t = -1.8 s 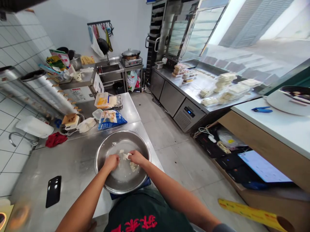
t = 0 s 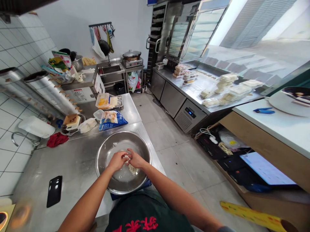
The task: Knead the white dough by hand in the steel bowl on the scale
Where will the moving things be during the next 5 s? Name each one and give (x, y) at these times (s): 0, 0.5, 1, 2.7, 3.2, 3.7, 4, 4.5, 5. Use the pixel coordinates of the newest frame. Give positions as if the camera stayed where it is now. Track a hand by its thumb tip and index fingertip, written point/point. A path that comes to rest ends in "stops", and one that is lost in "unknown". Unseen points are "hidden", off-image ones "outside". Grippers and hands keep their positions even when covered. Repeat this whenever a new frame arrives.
white dough: (127, 158) (128, 159) (128, 160) (129, 172) (126, 164) (129, 160) (129, 159) (132, 156) (129, 160)
left hand: (128, 158)/(129, 156) (118, 164)/(119, 163) (125, 157)/(128, 157) (124, 170)/(127, 168) (127, 166)/(127, 163) (115, 159)/(116, 158) (126, 160)/(128, 157) (115, 158)/(117, 157) (126, 157)/(127, 156)
right hand: (127, 162)/(125, 150) (131, 162)/(127, 154) (128, 160)/(127, 152) (134, 177)/(133, 172) (127, 172)/(128, 162) (131, 163)/(129, 161) (128, 160)/(126, 160) (129, 159)/(129, 158) (128, 158)/(126, 157)

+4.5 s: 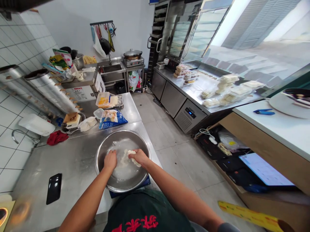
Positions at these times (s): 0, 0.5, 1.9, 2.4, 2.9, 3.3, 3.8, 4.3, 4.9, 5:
white dough: (132, 155) (129, 158) (129, 162) (129, 160) (131, 164) (129, 158) (133, 154) (130, 156) stops
left hand: (115, 156)/(117, 155) (126, 156)/(127, 155) (122, 160)/(123, 161) (127, 160)/(130, 157) (116, 158)/(117, 156) (128, 158)/(128, 155) (119, 156)/(119, 154) (128, 156)/(129, 152) (121, 157)/(124, 157) (125, 156)/(128, 154)
right hand: (129, 157)/(129, 157) (129, 157)/(127, 156) (136, 171)/(133, 165) (132, 165)/(130, 159) (129, 166)/(130, 164) (130, 154)/(128, 154) (130, 153)/(131, 153) (128, 157)/(126, 154) (130, 158)/(129, 153) (129, 159)/(128, 153)

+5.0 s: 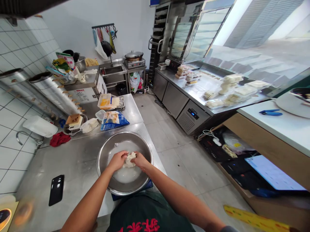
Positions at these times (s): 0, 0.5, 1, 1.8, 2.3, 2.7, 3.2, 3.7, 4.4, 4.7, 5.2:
white dough: (130, 159) (130, 159) (132, 155) (132, 159) (133, 158) (133, 155) (134, 156) (132, 154) (134, 154) (132, 154) (135, 153)
left hand: (127, 158)/(129, 156) (120, 157)/(121, 157) (129, 159)/(131, 159) (130, 161)/(131, 161) (119, 163)/(120, 163) (128, 159)/(129, 160) (118, 162)/(120, 162) (129, 158)/(130, 156) (118, 160)/(119, 160) (126, 155)/(127, 152) (118, 163)/(118, 159)
right hand: (131, 161)/(130, 155) (129, 159)/(129, 157) (129, 160)/(130, 156) (129, 157)/(131, 156) (130, 158)/(132, 156) (128, 158)/(131, 155) (130, 157)/(131, 154) (128, 158)/(130, 155) (131, 156)/(131, 153) (131, 155)/(130, 153) (132, 152)/(133, 151)

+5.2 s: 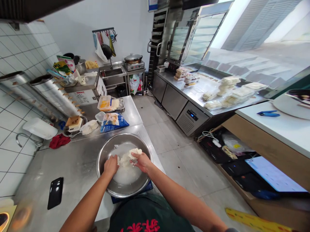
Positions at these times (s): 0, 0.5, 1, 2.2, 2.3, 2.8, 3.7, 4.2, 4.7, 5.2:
left hand: (117, 165)/(117, 161) (128, 155)/(128, 154) (121, 162)/(123, 163) (126, 157)/(128, 156) (125, 156)/(127, 156) (122, 161)/(125, 160) (124, 159)/(125, 159) (119, 158)/(119, 157) (129, 158)/(129, 157) (117, 163)/(118, 161)
right hand: (131, 154)/(132, 152) (128, 153)/(128, 153) (130, 152)/(131, 153) (126, 156)/(126, 155) (125, 157)/(126, 156) (128, 155)/(129, 155) stops

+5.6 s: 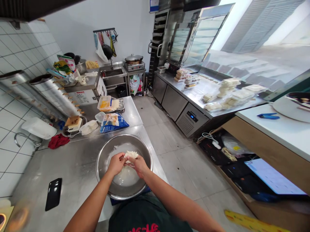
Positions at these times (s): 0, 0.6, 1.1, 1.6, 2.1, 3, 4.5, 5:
left hand: (128, 157)/(129, 157) (119, 163)/(121, 162) (119, 158)/(120, 157) (127, 157)/(128, 155) (117, 165)/(117, 161) (117, 166)/(117, 164) (125, 156)/(127, 156) (120, 160)/(122, 160)

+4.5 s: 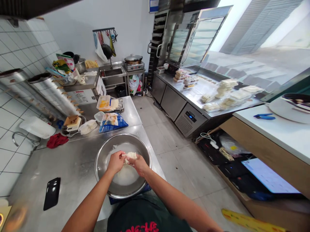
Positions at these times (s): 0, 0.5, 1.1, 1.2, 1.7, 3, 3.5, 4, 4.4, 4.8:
left hand: (124, 155)/(126, 155) (119, 160)/(122, 160) (114, 162)/(115, 160) (114, 163)/(116, 163) (125, 154)/(127, 154) (114, 161)/(115, 159) (128, 157)/(130, 157) (117, 159)/(118, 160) (128, 157)/(131, 157) (115, 161)/(117, 160)

